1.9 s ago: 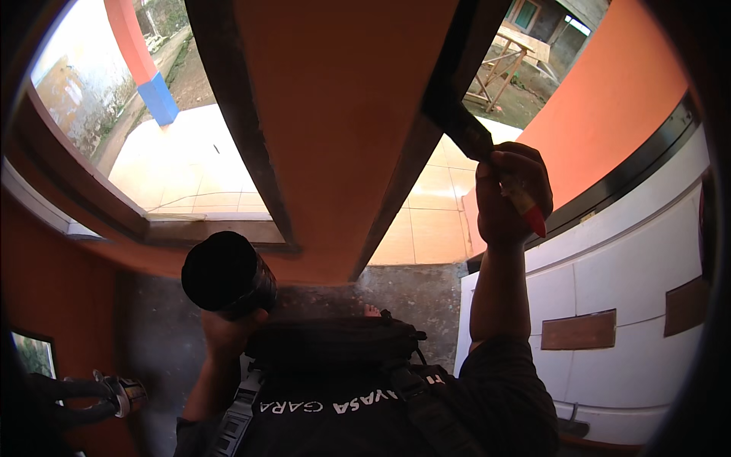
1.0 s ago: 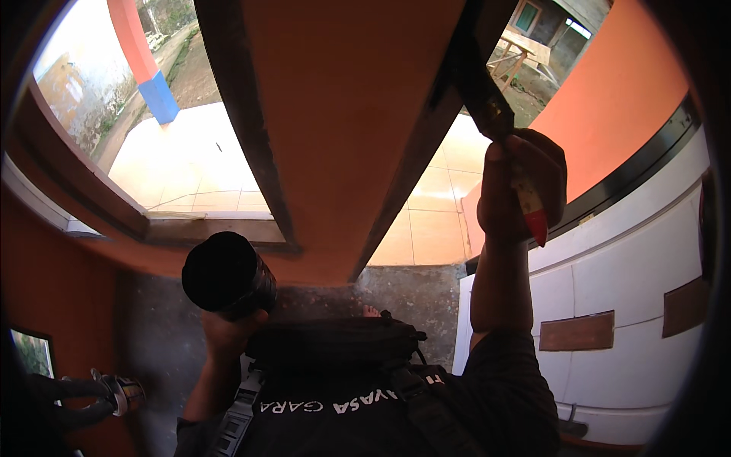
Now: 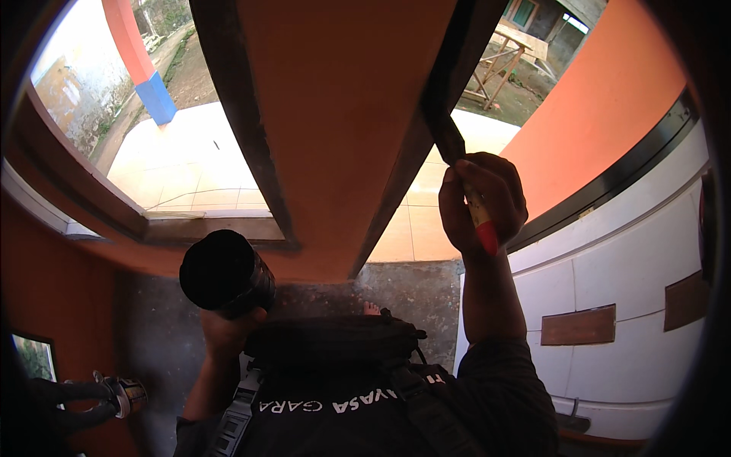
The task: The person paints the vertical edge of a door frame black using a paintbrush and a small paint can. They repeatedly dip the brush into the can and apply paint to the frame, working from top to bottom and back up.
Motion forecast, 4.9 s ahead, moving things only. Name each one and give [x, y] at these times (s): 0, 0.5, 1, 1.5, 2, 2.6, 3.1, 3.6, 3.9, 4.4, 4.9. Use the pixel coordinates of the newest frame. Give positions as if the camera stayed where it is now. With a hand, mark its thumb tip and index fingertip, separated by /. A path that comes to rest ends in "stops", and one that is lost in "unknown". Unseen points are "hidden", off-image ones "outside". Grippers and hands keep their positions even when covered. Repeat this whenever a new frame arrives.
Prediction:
paintbrush with red-tipped handle: [456, 160] [491, 161] [524, 85] [487, 117] [461, 143] [441, 171] [470, 193] [602, 8] hidden outside outside
right hand: [453, 173]/[461, 163] [486, 168]/[503, 167] [507, 95]/[534, 89] [477, 125]/[492, 119] [457, 154]/[467, 148] [437, 181]/[445, 177] [471, 198]/[479, 203] [590, 14]/[611, 12] unknown

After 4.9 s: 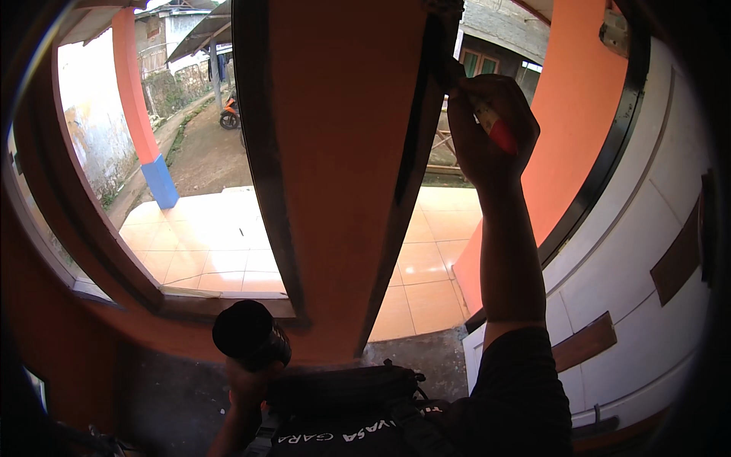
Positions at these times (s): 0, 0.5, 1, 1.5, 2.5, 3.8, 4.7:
paintbrush with red-tipped handle: [459, 85] [455, 123] [483, 79] [465, 76] [452, 131] [429, 208] [414, 251]
left hand: [284, 365]/[262, 330] [283, 365]/[260, 330] [282, 364]/[262, 330] [281, 364]/[260, 330] [279, 363]/[258, 330] [275, 367]/[253, 335] [273, 373]/[252, 342]
right hand: [458, 95]/[465, 87] [450, 132]/[455, 123] [479, 89]/[489, 78] [463, 90]/[469, 79] [448, 138]/[451, 131] [427, 209]/[431, 206] [411, 259]/[415, 256]

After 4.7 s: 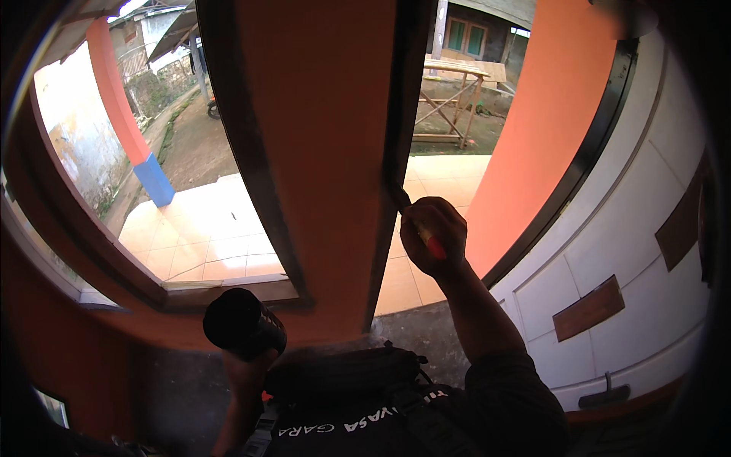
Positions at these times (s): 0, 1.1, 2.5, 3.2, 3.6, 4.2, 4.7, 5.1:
paintbrush with red-tipped handle: [409, 211] [477, 313] hidden outside outside outside outside outside
small can of black paint: [242, 324] [282, 398] outside outside outside outside outside outside
left hand: [275, 352]/[251, 321] [323, 422]/[286, 390] outside outside outside outside outside outside
right hand: [407, 220]/[410, 216] [487, 315]/[487, 307] unknown

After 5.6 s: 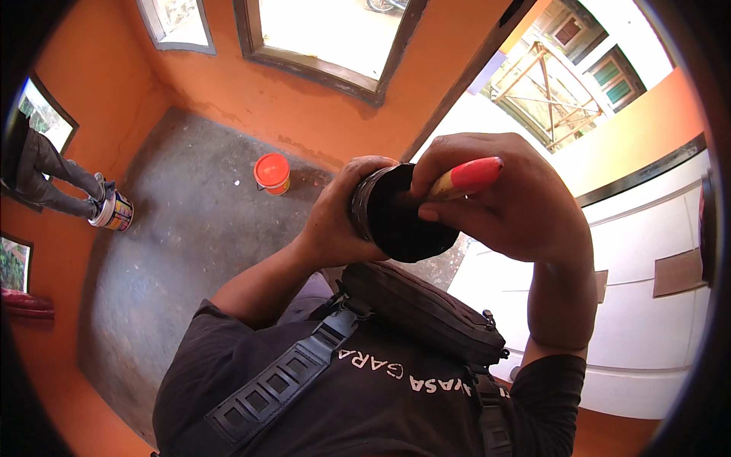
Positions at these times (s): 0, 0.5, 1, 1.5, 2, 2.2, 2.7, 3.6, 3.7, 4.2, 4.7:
paintbrush with red-tipped handle: [418, 198] [472, 144] [466, 117] [445, 94] [504, 92] [525, 78] [536, 66] [516, 75] [513, 78] [548, 64] [534, 57]
small can of black paint: [397, 214] [394, 187] [389, 146] [382, 107] [416, 89] [411, 87] [392, 109] [395, 111] stops
left hand: [398, 247]/[387, 165] [394, 238]/[376, 154] [389, 193]/[375, 128] [381, 142]/[379, 94] [417, 117]/[415, 81] [422, 114]/[415, 86] [405, 134]/[397, 107] stops
right hand: [431, 213]/[433, 193] [492, 131]/[491, 118] [490, 105]/[477, 101] [469, 89]/[461, 85] [518, 99]/[518, 93] [534, 88]/[537, 85] [540, 73]/[552, 73] [513, 82]/[527, 81] [511, 85]/[524, 84] [544, 69]/[559, 73] [531, 63]/[544, 65]

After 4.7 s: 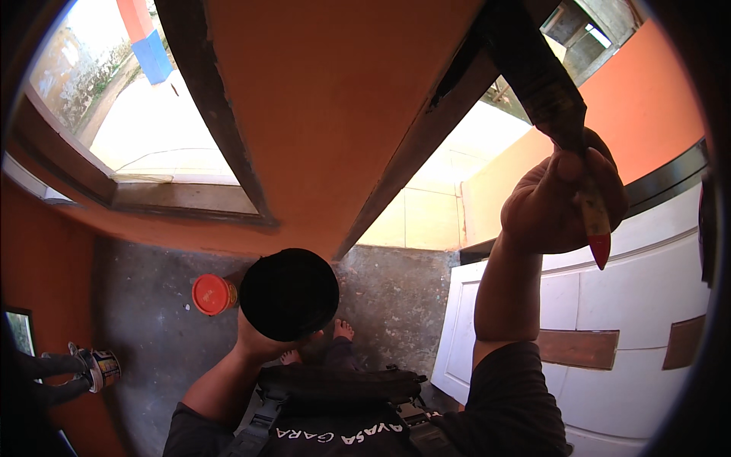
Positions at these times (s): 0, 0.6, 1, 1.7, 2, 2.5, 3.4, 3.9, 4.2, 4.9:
paintbrush with red-tipped handle: [563, 123] [540, 134] [525, 141] [507, 159] [498, 164] [484, 176] [464, 194] [449, 203] [438, 210] [481, 184]
small can of black paint: [289, 295] [289, 298] [289, 301] [288, 302] [288, 302] [286, 302] [283, 305] [280, 309] [278, 311] [269, 320]
right hand: [557, 148]/[589, 148] [530, 160]/[570, 157] [517, 169]/[556, 164] [497, 181]/[533, 179] [491, 191]/[525, 186] [477, 203]/[508, 195] [454, 215]/[482, 211] [441, 219]/[465, 217] [432, 228]/[455, 223] [474, 208]/[506, 213]

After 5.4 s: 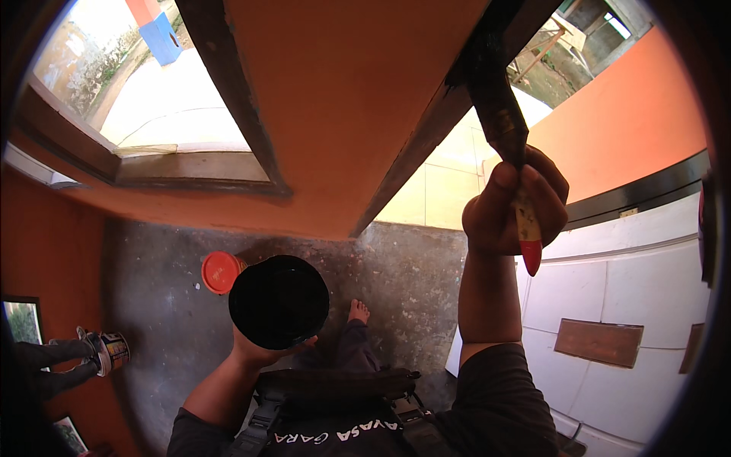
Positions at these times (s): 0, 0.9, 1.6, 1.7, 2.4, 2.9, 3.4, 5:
paintbrush with red-tipped handle: [509, 144] [479, 171] [465, 176] [462, 179] [445, 189] [428, 226] [464, 238] [499, 253]
small can of black paint: [279, 302] [278, 309] [276, 301] [276, 301] [274, 300] [262, 295] [218, 289] [283, 267]
left hand: [315, 342]/[279, 274] [314, 348]/[277, 276] [312, 341]/[276, 267] [311, 341]/[275, 266] [310, 341]/[278, 265] [298, 337]/[269, 273] [261, 344]/[240, 281] [318, 308]/[300, 259]
right hand: [497, 167]/[532, 167] [473, 186]/[500, 187] [457, 190]/[481, 190] [453, 194]/[476, 193] [440, 200]/[457, 201] [425, 233]/[440, 234] [459, 247]/[479, 255] [511, 268]/[525, 266]

